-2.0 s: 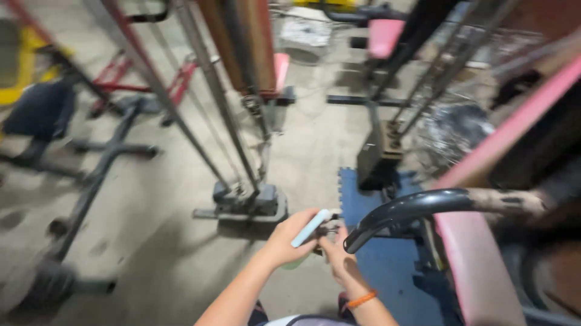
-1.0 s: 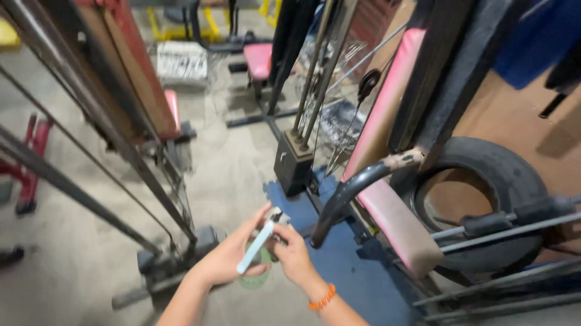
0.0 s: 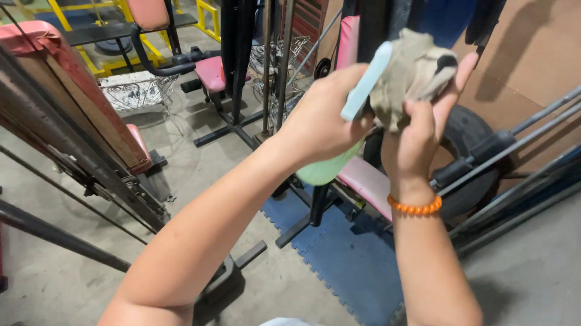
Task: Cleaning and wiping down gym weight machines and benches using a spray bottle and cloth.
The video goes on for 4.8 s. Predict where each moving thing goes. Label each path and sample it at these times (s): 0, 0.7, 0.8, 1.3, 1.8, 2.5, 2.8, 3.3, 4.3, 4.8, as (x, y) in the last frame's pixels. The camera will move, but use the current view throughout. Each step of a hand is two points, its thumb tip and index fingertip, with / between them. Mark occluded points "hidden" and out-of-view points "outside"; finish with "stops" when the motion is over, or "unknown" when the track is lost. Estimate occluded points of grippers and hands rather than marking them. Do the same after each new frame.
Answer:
green spray bottle with light blue trigger: (347, 127) (367, 96) (364, 100) (357, 105) (376, 102) (371, 94) (356, 95) (338, 76) (340, 85) (331, 84)
grey-beige cleaning cloth: (410, 77) (382, 14) (379, 6) (363, 13) (398, 78) (403, 77) (396, 54) (377, 16) outside (363, 106)
left hand: (362, 121)/(375, 79) (382, 78)/(389, 41) (378, 83)/(383, 37) (376, 87)/(347, 53) (400, 62)/(372, 59) (399, 136)/(348, 85) (382, 132)/(342, 91) (363, 116)/(333, 84) (375, 112)/(326, 87) (367, 113)/(316, 86)
right hand: (406, 108)/(468, 55) outside (383, 3)/outside (371, 31)/outside (388, 125)/(369, 92) (388, 129)/(378, 92) (364, 96)/(375, 63) (362, 64)/(368, 26) outside (357, 119)/(365, 107)

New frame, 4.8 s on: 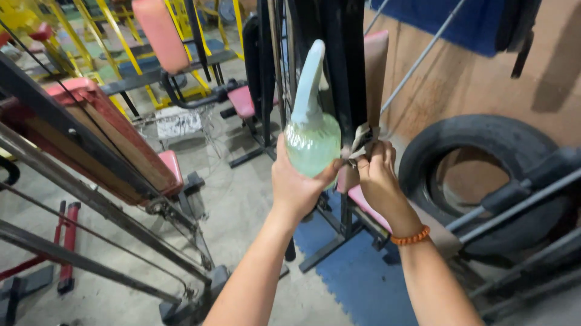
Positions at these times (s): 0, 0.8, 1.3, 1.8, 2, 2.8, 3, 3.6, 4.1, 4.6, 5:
green spray bottle with light blue trigger: (310, 129) (299, 141) (298, 142) (301, 143) (296, 144) (290, 140) (296, 142) (302, 137) (323, 137) (318, 138) (314, 142)
grey-beige cleaning cloth: (362, 145) (334, 45) (360, 141) (371, 88) (377, 137) (386, 18) (384, 66) (382, 157) (380, 3) outside outside
left hand: (343, 160)/(299, 129) (332, 177)/(290, 138) (340, 170)/(290, 138) (345, 176)/(292, 141) (336, 178)/(290, 146) (335, 176)/(292, 144) (341, 176)/(295, 143) (346, 170)/(295, 141) (351, 172)/(315, 132) (344, 172)/(307, 126) (340, 172)/(306, 129)
right hand: (356, 158)/(366, 145) (325, 72)/(345, 30) (346, 175)/(337, 153) (379, 103)/(375, 72) (386, 140)/(382, 100) outside (384, 6)/outside (382, 146)/(378, 141) (351, 63)/(347, 23) outside outside

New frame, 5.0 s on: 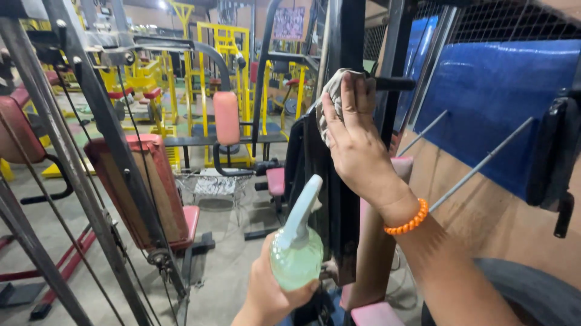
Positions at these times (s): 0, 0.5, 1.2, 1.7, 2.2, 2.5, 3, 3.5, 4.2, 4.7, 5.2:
green spray bottle with light blue trigger: (296, 246) (297, 245) (299, 241) (292, 239) (274, 238) (276, 236) (272, 238) (264, 249) (215, 317) outside outside
grey-beige cleaning cloth: (340, 98) (348, 112) (359, 133) (349, 142) (354, 246) (296, 153) (317, 218) (323, 283) (293, 293) (261, 288) (243, 309)
left hand: (314, 281)/(292, 232) (318, 281)/(292, 232) (317, 281)/(291, 229) (313, 285)/(288, 239) (309, 275)/(268, 235) (302, 277)/(269, 239) (302, 281)/(262, 237) (303, 292)/(259, 248) outside/(208, 309) outside/(175, 315) outside
right hand: (328, 129)/(324, 90) (327, 6)/outside (333, 172)/(325, 144) (333, 178)/(328, 144) (333, 267)/(321, 246) (302, 165)/(305, 142) (315, 249)/(313, 220) (303, 301)/(299, 275) (293, 320)/(260, 278) (278, 307)/(252, 271) (250, 312)/(242, 292)

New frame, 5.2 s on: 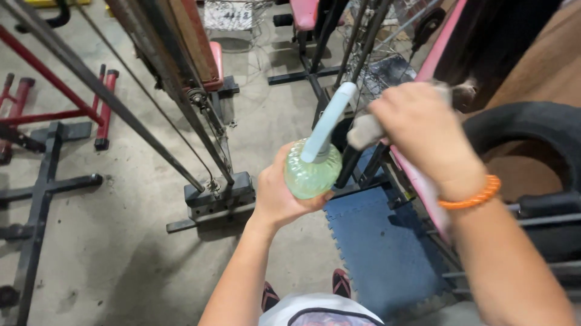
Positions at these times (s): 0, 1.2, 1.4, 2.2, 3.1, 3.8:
green spray bottle with light blue trigger: (315, 156) (338, 171) (354, 170) (362, 178) (355, 211) (290, 215)
grey-beige cleaning cloth: (377, 125) (400, 108) (407, 106) (385, 125) (384, 138) (338, 191)
left hand: (329, 193)/(303, 143) (362, 210)/(333, 152) (377, 217)/(349, 150) (376, 221)/(355, 164) (359, 265)/(346, 189) (287, 265)/(292, 199)
right hand: (382, 129)/(378, 109) (389, 100)/(383, 92) (390, 99)/(394, 94) (385, 105)/(392, 108) (358, 159)/(373, 143) (302, 220)/(312, 193)

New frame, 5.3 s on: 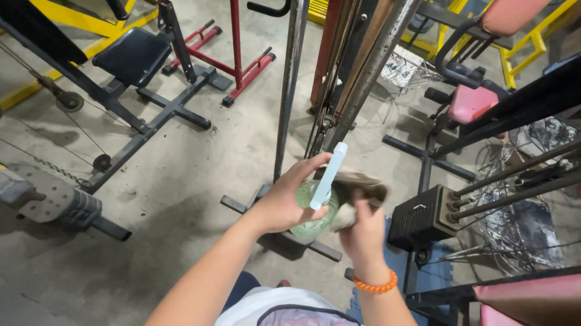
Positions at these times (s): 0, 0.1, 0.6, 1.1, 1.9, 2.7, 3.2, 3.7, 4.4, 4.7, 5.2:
green spray bottle with light blue trigger: (318, 201) (313, 195) (283, 160) (256, 86) (269, 38) (264, 36) (266, 37) (254, 47) (257, 39) (252, 40) (248, 40)
grey-beige cleaning cloth: (356, 195) (372, 182) (331, 127) (351, 103) outside outside (339, 34) outside (330, 18) (327, 67) (306, 135)
left hand: (326, 214)/(330, 154) (322, 207)/(332, 151) (292, 172)/(307, 138) (269, 68)/(270, 68) (281, 12)/outside (278, 15)/outside (284, 17)/(281, 0) (269, 30)/(270, 2) (273, 18)/outside (272, 20)/(269, 2) (266, 16)/(260, 5)
right hand: (355, 184)/(353, 178) (379, 171)/(370, 166) (361, 121)/(337, 107) (380, 92)/(366, 76) outside outside (322, 18)/(353, 22) outside (322, 5)/outside (317, 59)/(334, 52) (301, 126)/(308, 127)

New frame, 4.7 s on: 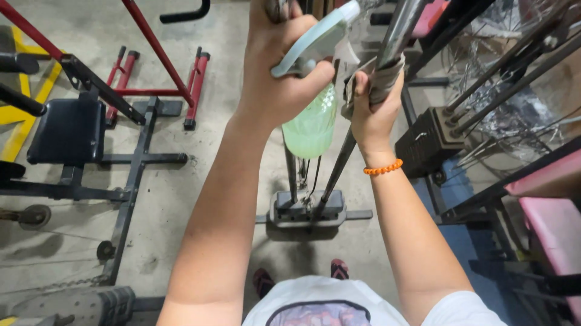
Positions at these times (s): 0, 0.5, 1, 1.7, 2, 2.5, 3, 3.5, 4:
green spray bottle with light blue trigger: (309, 95) (297, 94) (272, 144) (301, 138) (310, 142) (309, 140) (312, 137) (312, 136) (285, 152)
grey-beige cleaning cloth: (374, 83) (341, 149) (332, 89) (338, 141) (337, 155) (331, 164) (327, 177) (329, 185) (327, 165)
left hand: (328, 64)/(325, 46) (312, 59)/(305, 49) (284, 125)/(285, 112) (302, 132)/(304, 116) (310, 136)/(308, 120) (303, 132)/(304, 116) (306, 131)/(306, 114) (310, 127)/(310, 111) (294, 136)/(292, 123)
right hand: (359, 77)/(378, 64) (332, 142)/(340, 139) (320, 71)/(331, 65) (323, 128)/(334, 136) (323, 146)/(336, 152) (321, 161)/(329, 158) (318, 175)/(324, 173) (324, 192)/(324, 179) (322, 152)/(322, 151)

